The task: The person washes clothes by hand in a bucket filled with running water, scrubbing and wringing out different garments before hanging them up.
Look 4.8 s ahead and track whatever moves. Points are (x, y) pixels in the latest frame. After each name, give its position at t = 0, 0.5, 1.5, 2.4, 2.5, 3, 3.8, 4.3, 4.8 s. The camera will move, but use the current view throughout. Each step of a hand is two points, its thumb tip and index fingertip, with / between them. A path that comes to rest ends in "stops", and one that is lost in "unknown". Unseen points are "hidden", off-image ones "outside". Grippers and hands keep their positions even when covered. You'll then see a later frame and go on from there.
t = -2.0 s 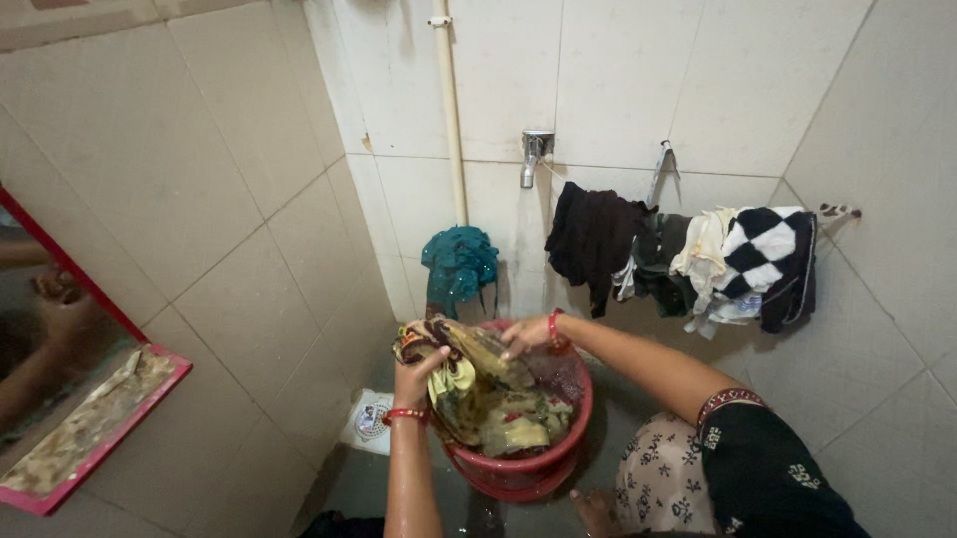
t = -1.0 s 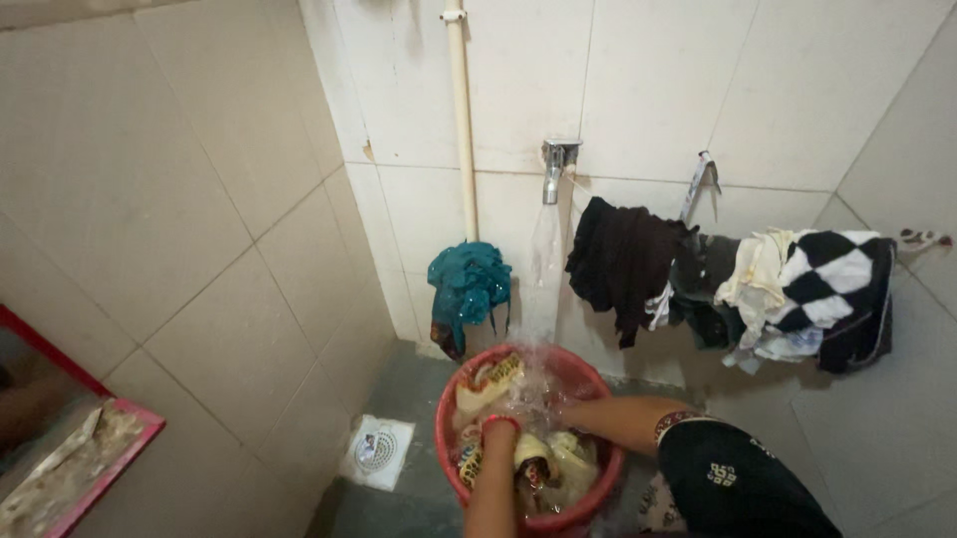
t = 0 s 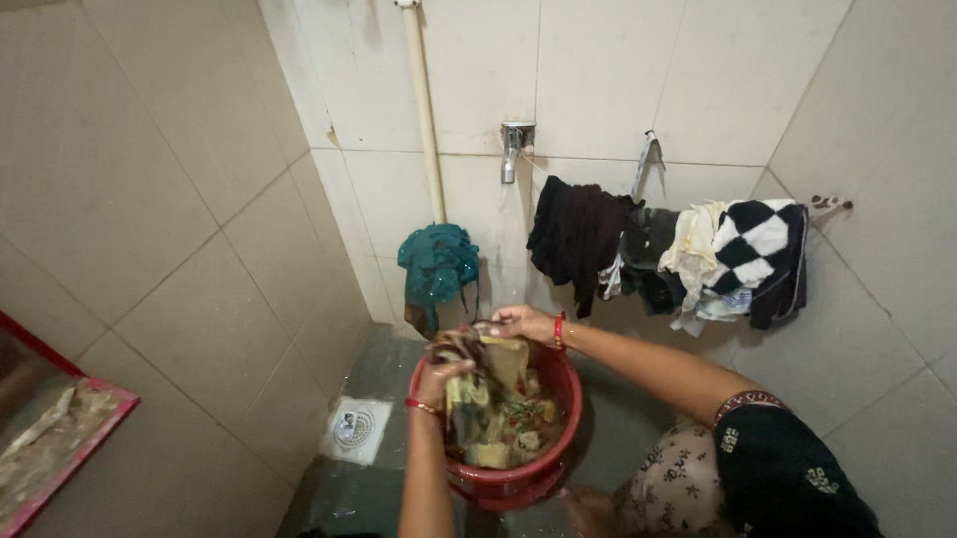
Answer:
yellow floral patterned cloth: (487, 392) (499, 394) (482, 376) (499, 411) (500, 413) (484, 399) (495, 389) (505, 215) (491, 397)
left hand: (468, 363)/(462, 346) (473, 363)/(470, 329) (453, 356)/(456, 341) (477, 337)/(458, 328) (489, 347)/(450, 337) (487, 373)/(475, 364) (448, 343)/(466, 341) (452, 339)/(462, 354) (449, 350)/(459, 358)
right hand: (495, 332)/(491, 331) (497, 327)/(495, 326) (487, 339)/(482, 324) (477, 395)/(466, 345) (485, 397)/(479, 365) (513, 401)/(510, 394) (479, 366)/(458, 325) (487, 25)/outside (497, 365)/(481, 313)

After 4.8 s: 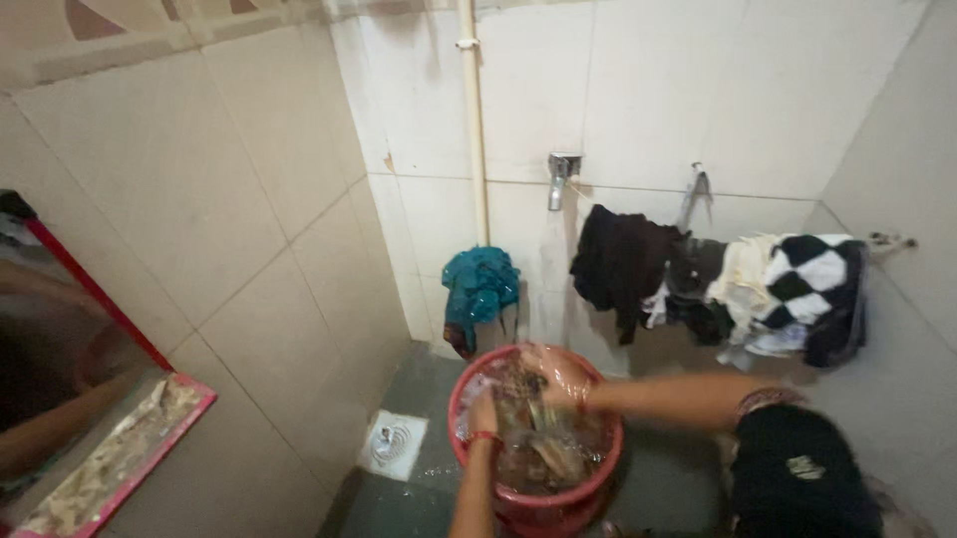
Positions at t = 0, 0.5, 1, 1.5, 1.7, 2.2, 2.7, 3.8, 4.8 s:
yellow floral patterned cloth: (532, 430) (538, 457) (528, 414) (523, 295) (530, 264) (571, 259) (548, 376) (517, 465) (549, 413)
left hand: (490, 380)/(499, 388) (528, 404)/(525, 389) (530, 386)/(484, 356) (561, 403)/(478, 366) (562, 369)/(490, 347) (558, 407)/(536, 371) (492, 404)/(488, 371) (526, 447)/(523, 420) (536, 379)/(529, 347)
right hand: (539, 398)/(524, 344) (567, 450)/(562, 438) (516, 368)/(503, 333) (519, 219)/(527, 198) (556, 187)/(574, 164) (633, 173)/(654, 141) (563, 333)/(552, 307) (570, 401)/(557, 387) (572, 391)/(566, 365)

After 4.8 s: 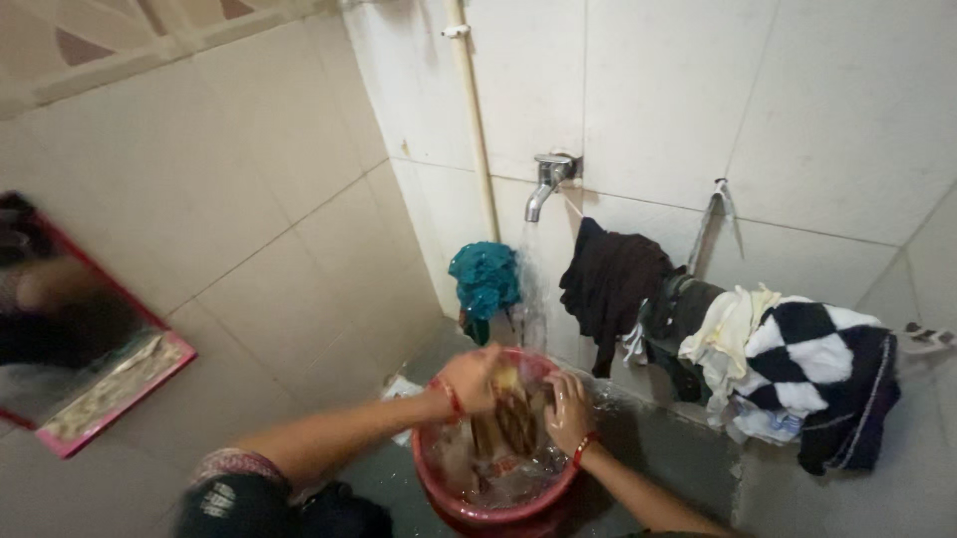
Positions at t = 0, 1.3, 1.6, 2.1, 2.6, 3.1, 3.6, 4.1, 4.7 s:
yellow floral patterned cloth: (502, 426) (493, 467) (493, 467) (508, 447) (471, 439) (496, 451) (475, 397) (509, 454) (521, 456)
left hand: (499, 387)/(500, 353) (510, 488)/(511, 455) (512, 469)/(516, 439) (509, 423)/(516, 389) (497, 485)/(494, 474) (486, 434)/(493, 412) (446, 321)/(461, 288) (501, 450)/(508, 427) (501, 432)/(497, 422)
right hand: (553, 404)/(552, 376) (558, 414)/(551, 387) (558, 420)/(550, 401) (556, 417)/(551, 387) (547, 430)/(538, 401) (552, 419)/(541, 397) (548, 418)/(544, 387) (554, 419)/(545, 395) (531, 431)/(533, 389)

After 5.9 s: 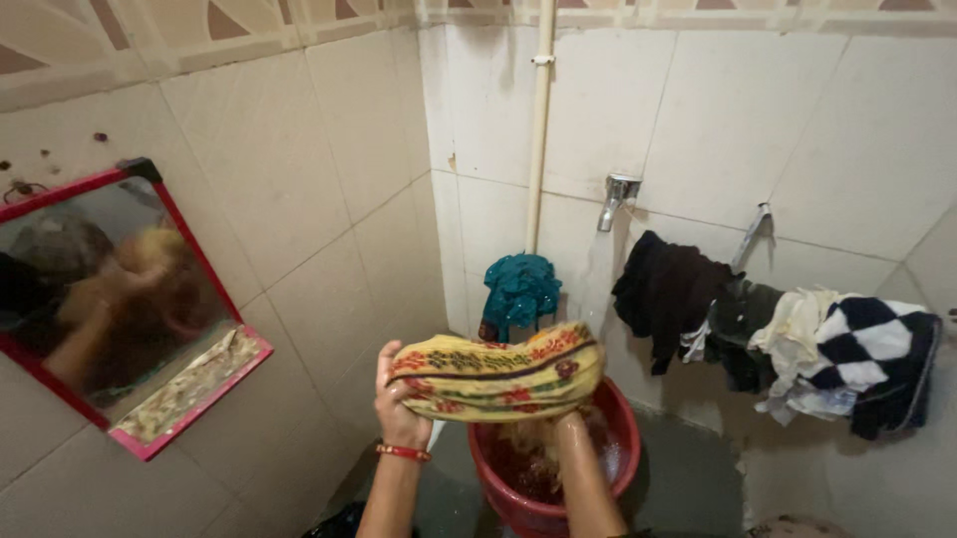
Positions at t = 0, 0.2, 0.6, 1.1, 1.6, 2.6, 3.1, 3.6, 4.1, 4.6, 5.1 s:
yellow floral patterned cloth: (496, 377) (521, 329) (534, 318) (510, 348) (526, 383) (576, 338) (751, 206) (824, 229) (757, 353) (752, 373) (757, 351)
left hand: (414, 384)/(399, 346) (441, 361)/(451, 345) (475, 356)/(507, 333) (468, 354)/(456, 305) (520, 434)/(510, 392) (544, 414)/(513, 378) (656, 327)/(645, 291) (729, 328)/(720, 310) (708, 432)/(702, 402) (634, 427)/(624, 402) (419, 438)/(411, 433)
right hand: (530, 342)/(559, 336) (531, 285)/(559, 269) (501, 327)/(526, 290) (494, 380)/(507, 348) (507, 400)/(506, 375) (556, 319)/(560, 304) (782, 75)/(793, 68) (949, 104)/(952, 91) (865, 291)/(858, 277) (729, 326)/(771, 285) (515, 387)/(511, 354)

